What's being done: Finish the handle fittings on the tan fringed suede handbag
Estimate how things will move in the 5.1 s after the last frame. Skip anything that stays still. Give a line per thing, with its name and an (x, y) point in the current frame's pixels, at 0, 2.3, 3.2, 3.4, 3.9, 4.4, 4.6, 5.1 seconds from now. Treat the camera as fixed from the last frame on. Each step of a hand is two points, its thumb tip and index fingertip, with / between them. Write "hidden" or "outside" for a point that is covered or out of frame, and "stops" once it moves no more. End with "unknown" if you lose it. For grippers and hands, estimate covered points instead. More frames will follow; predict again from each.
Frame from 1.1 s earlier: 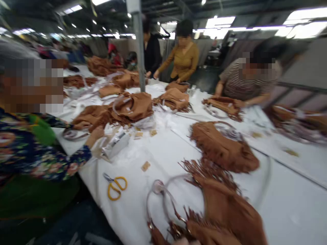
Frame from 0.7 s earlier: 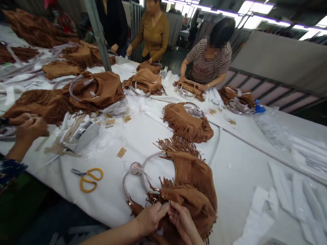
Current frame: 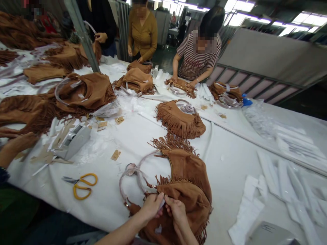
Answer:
tan fringed suede handbag: (180, 210) (181, 216) (181, 211) (181, 211) (179, 206) (180, 206) (180, 204) (181, 202)
right hand: (165, 194)/(166, 204) outside unknown

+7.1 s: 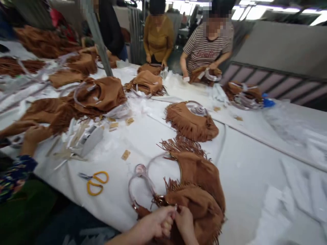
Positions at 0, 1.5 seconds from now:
small white protective wrap: (175, 210) (173, 201)
left hand: (175, 207)/(173, 218) (174, 202)/(175, 211)

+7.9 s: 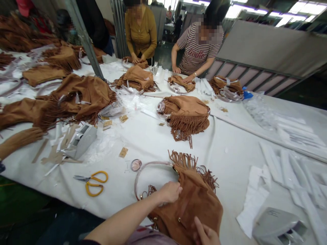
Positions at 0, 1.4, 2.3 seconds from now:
tan fringed suede handbag: (192, 204) (199, 222) (193, 221)
left hand: (181, 189)/(179, 193) (161, 230)/(163, 199) (168, 220)/(170, 210)

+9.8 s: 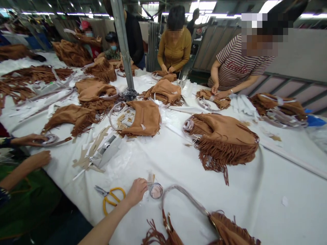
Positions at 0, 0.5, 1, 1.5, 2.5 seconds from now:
tan fringed suede handbag: (222, 235) (222, 235) outside outside outside
small translucent plastic sheet: (150, 180) (149, 183) (171, 233) outside outside
left hand: (147, 188)/(148, 190) (148, 188)/(148, 189) (172, 212)/(171, 218) outside outside

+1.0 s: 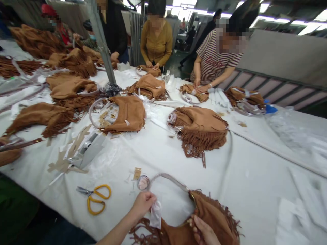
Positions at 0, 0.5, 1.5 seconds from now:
tan fringed suede handbag: (204, 223) outside outside
small translucent plastic sheet: (155, 214) (178, 241) (177, 240)
left hand: (156, 196)/(156, 202) (181, 225)/(179, 230) (182, 236)/(180, 234)
right hand: (194, 218)/(192, 220) (196, 223)/(194, 233) (196, 219)/(193, 221)

